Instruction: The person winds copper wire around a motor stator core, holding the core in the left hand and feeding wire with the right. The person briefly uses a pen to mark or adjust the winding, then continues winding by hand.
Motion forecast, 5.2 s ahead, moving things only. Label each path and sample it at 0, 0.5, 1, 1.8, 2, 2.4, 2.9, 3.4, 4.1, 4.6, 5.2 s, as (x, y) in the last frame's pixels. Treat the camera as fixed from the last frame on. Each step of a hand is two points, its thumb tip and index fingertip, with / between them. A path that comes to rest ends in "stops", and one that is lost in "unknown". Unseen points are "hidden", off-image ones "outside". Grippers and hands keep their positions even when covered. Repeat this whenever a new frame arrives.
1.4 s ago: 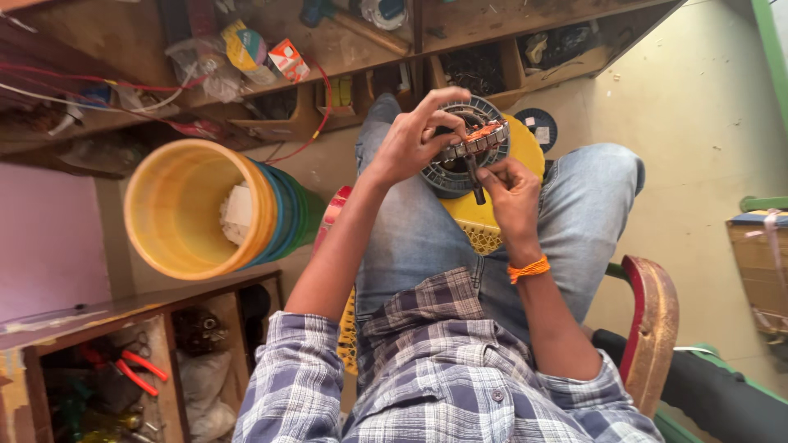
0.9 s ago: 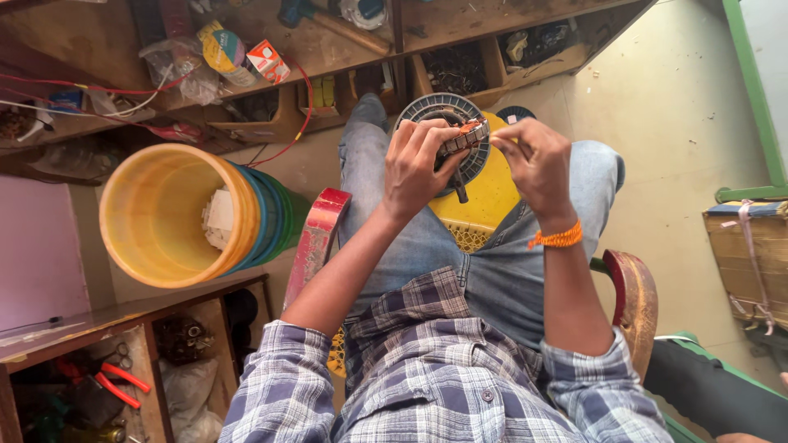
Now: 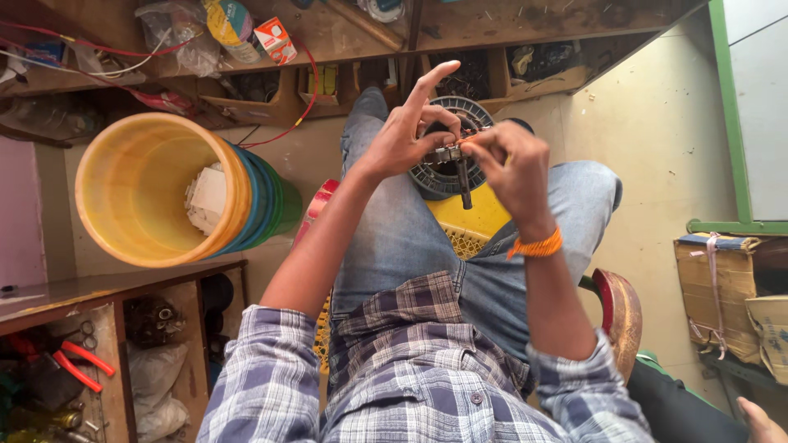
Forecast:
thin copper wire: (462, 144) (480, 177) (479, 125) (460, 174) (494, 172) (490, 127) (465, 127) (485, 179) (468, 122) (469, 150) (482, 174)
left hand: (447, 144)/(446, 67) (468, 174)/(471, 111) (477, 162)/(471, 138) (457, 145)/(465, 91) (470, 166)/(472, 103) (477, 160)/(468, 126) (465, 139)/(435, 55) (468, 174)/(479, 111) (480, 158)/(442, 81) (456, 148)/(465, 75) outside
right hand: (465, 146)/(476, 144) (485, 179)/(488, 180) (486, 118)/(487, 116) (460, 174)/(466, 183) (494, 173)/(498, 174) (495, 123)/(503, 124) (466, 129)/(475, 126) (485, 179)/(490, 185) (475, 115)/(478, 113) (469, 153)/(477, 154) (486, 177)/(487, 183)

